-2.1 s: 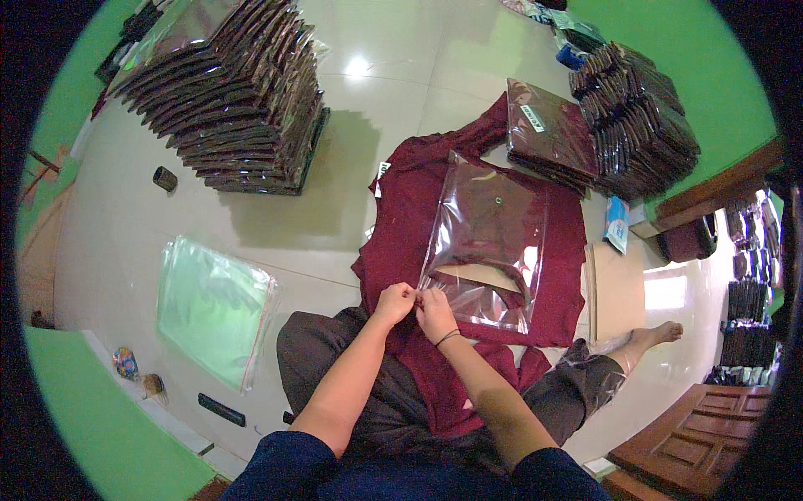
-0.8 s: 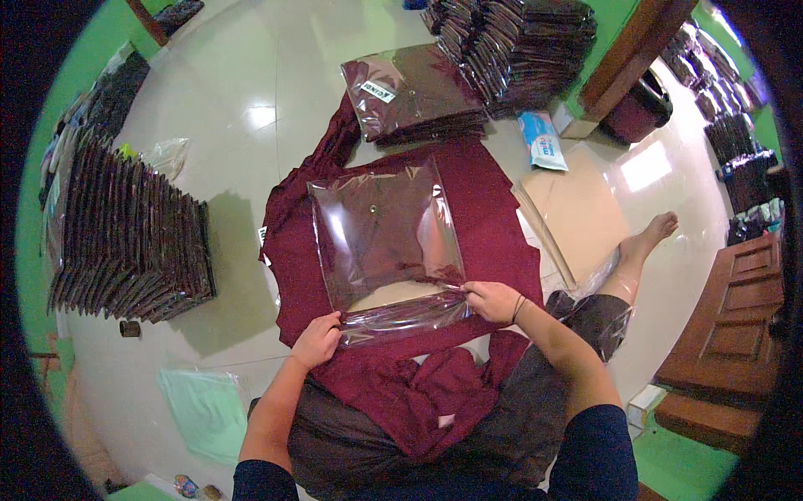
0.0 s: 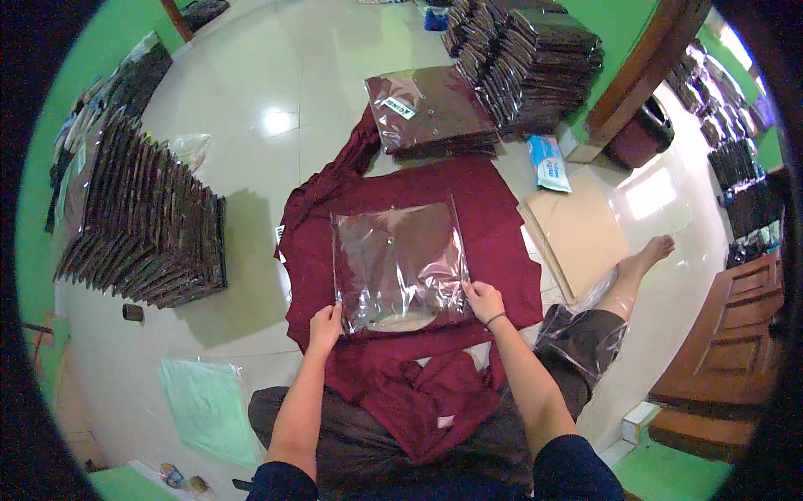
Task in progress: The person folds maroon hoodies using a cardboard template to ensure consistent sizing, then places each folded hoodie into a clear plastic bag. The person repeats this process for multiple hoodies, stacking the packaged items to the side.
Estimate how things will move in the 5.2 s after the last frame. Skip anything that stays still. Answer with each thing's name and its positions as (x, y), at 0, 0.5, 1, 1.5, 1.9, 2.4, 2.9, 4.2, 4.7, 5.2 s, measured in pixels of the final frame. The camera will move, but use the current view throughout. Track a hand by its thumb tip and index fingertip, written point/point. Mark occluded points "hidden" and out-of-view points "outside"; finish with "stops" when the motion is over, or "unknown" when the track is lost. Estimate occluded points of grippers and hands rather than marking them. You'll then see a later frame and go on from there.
maroon hoodie packed in clear bag: (399, 266) (398, 306) (400, 304) (402, 302) (428, 272) (455, 29) (421, 108) stops
tan cardboard sheet: (578, 238) (578, 238) (578, 238) (578, 238) (578, 238) (578, 238) (578, 238) (630, 238) (645, 233) (370, 283)
left hand: (335, 301)/(337, 316) (373, 300)/(365, 275) (407, 324)/(401, 295) (360, 329)/(340, 318) (336, 317)/(353, 316) (374, 344)/(354, 325) (374, 344)/(354, 324) (371, 355)/(353, 332) (379, 353)/(366, 337) (332, 324)/(342, 319)
right hand: (466, 284)/(470, 292) (432, 299)/(433, 280) (409, 322)/(413, 295) (414, 331)/(421, 309) (460, 352)/(469, 324) (461, 107)/(447, 79) (466, 274)/(473, 247) (642, 304)/(642, 299) (633, 285)/(631, 276) (362, 325)/(370, 316)

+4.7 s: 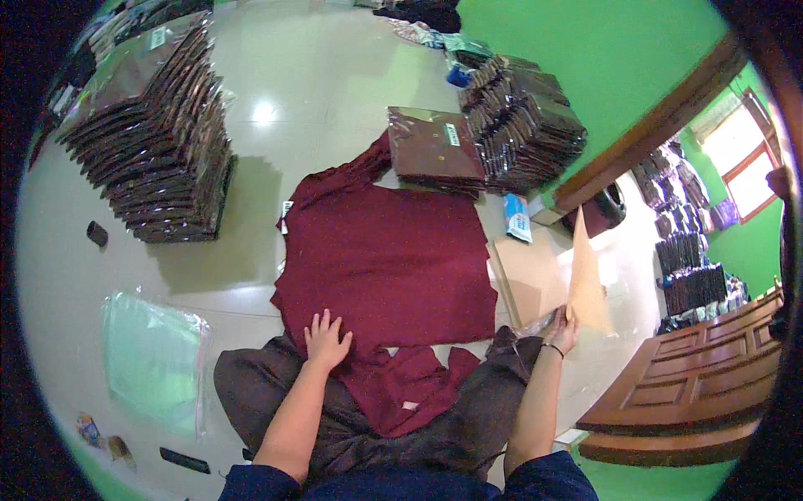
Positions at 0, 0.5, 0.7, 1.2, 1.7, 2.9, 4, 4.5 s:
maroon hoodie: (386, 266) (386, 266) (386, 266) (386, 266) (386, 266) (417, 295) (419, 301) (411, 313)
tan cardboard sheet: (587, 278) (380, 264) (373, 267) (365, 261) (347, 259) stops
left hand: (351, 337)/(338, 323) (320, 298)/(323, 300) (330, 304)/(311, 293) (360, 268)/(339, 246) (353, 264)/(333, 244) (362, 320)/(349, 287) (333, 310)/(334, 289) (336, 317)/(339, 296)
right hand: (572, 317)/(571, 311) (353, 302)/(358, 298) (372, 297)/(382, 279) (416, 266)/(421, 254) (397, 306)/(407, 310) (378, 381)/(385, 382) (377, 391)/(386, 388) (372, 446)/(383, 429)

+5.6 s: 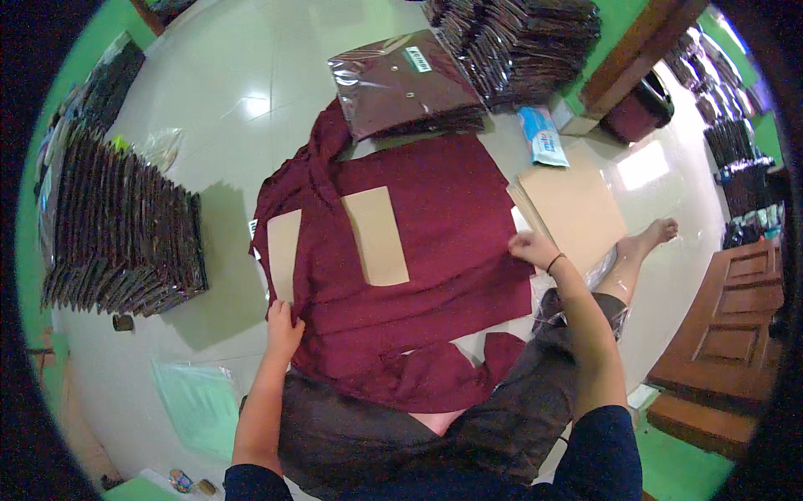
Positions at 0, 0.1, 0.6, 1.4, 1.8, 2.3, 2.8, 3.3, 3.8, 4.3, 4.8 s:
maroon hoodie: (420, 263) (423, 257) (429, 264) (376, 273) (370, 265) (408, 265) (420, 291) (436, 260) (387, 260) (366, 248) (372, 281)
tan cardboard sheet: (373, 235) (373, 235) (382, 259) (317, 268) (318, 267) (341, 264) (340, 266) (290, 305) stops
left hand: (298, 320)/(291, 307) (293, 320)/(288, 311) (286, 332)/(283, 330) (337, 307)/(321, 302) (341, 306)/(324, 303) (340, 316)/(331, 305) (335, 339)/(339, 327) (302, 212)/(296, 204) (305, 293)/(301, 283) (314, 289)/(310, 275) (314, 280)/(309, 275)
right hand: (511, 266)/(514, 260) (505, 249)/(514, 246) (533, 265)/(540, 253) (477, 186)/(476, 173) (368, 180)/(373, 165) (503, 201)/(492, 189) (533, 264)/(539, 248) (485, 193)/(473, 172) (514, 218)/(515, 201) (360, 185)/(360, 180) (393, 345)/(397, 327)

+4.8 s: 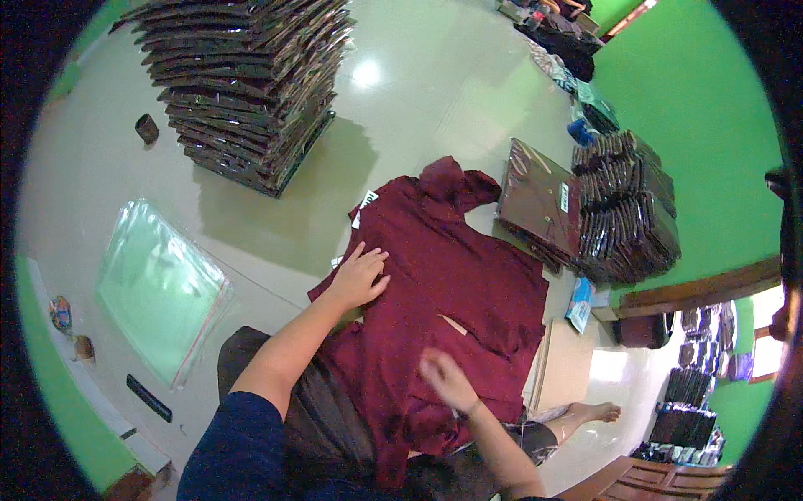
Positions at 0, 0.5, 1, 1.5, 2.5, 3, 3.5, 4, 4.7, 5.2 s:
maroon hoodie: (433, 319) (439, 326) (433, 313) (431, 311) (461, 332) (475, 354) (468, 365) (395, 329) (382, 332) (378, 340)
tan cardboard sheet: (351, 316) (351, 316) (351, 316) (351, 316) (351, 316) (351, 316) (351, 316) (351, 316) (320, 329) (339, 330)
left hand: (383, 280)/(380, 272) (413, 303)/(397, 277) (398, 280)/(405, 292) (377, 295)/(373, 300) (421, 312)/(436, 291) (505, 327)/(511, 317) (462, 300)/(464, 281) (358, 366)/(356, 368) (365, 354)/(360, 361) (371, 361)/(367, 350)
right hand: (416, 377)/(419, 364) (393, 419)/(382, 422) (475, 294)/(441, 297) (412, 298)/(426, 297) (523, 370)/(540, 361) (488, 410)/(479, 414) (470, 432)/(479, 414) (439, 337)/(453, 322) (401, 363)/(390, 337) (404, 365)/(404, 342)

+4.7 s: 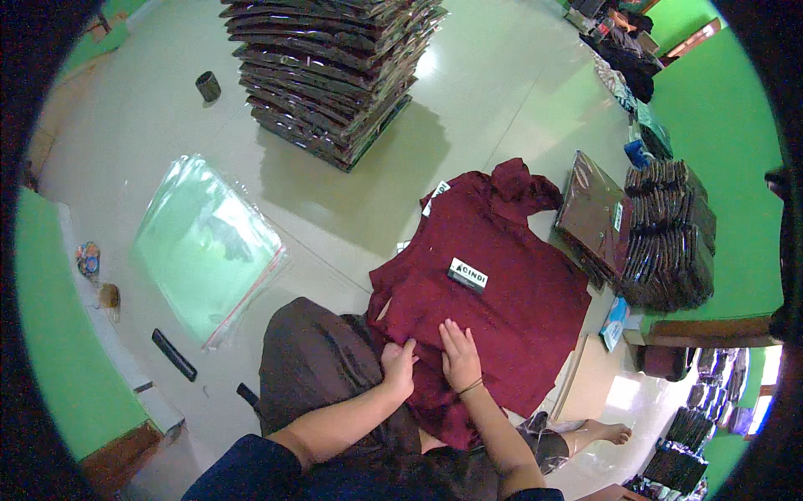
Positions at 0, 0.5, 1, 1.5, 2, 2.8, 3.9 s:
maroon hoodie: (433, 319) (434, 327) (453, 451) (466, 453) (338, 446) (382, 405) (386, 426)
tan cardboard sheet: (383, 308) (411, 299) hidden hidden hidden hidden hidden
left hand: (412, 339)/(405, 346) (421, 347)/(420, 335) (404, 409)/(415, 374) (447, 466)/(437, 428) (370, 409)/(370, 392) (293, 347)/(295, 357) (197, 246)/(183, 219)
right hand: (446, 352)/(442, 326) (454, 355)/(459, 332) (495, 451)/(485, 449) (484, 458)/(483, 443) (411, 438)/(422, 429) (384, 456)/(391, 433) (420, 472)/(419, 454)

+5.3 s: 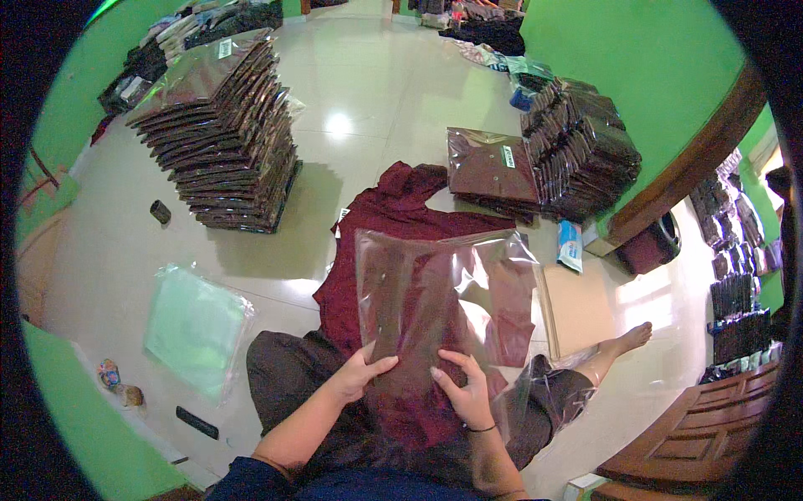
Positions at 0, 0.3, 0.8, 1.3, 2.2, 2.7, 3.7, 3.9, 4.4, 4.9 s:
maroon hoodie: (420, 351) (435, 329) (448, 309) (451, 301) (422, 292) (424, 285) (450, 253) stops
tan cardboard sheet: hidden hidden hidden hidden (417, 352) (420, 340) (451, 299) stops
clear plastic bag: (445, 319) (437, 285) (450, 302) (440, 296) (419, 300) (422, 295) (451, 266) (450, 270) stops
left hand: (392, 353)/(395, 336) (395, 293)/(395, 283) (410, 316)/(410, 319) (407, 331)/(408, 333) (374, 316)/(361, 312) (355, 331)/(353, 320) (368, 331)/(367, 327) (405, 329)/(408, 309) (388, 317)/(382, 319) (386, 323)/(384, 326)
right hand: (431, 376)/(437, 356) (426, 351)/(426, 333) (436, 324)/(457, 305) (435, 331)/(443, 319) (467, 354)/(462, 359) (478, 358)/(482, 355) (501, 352)/(502, 348) (463, 343)/(474, 329) (428, 328)/(430, 323) (387, 330)/(390, 325)

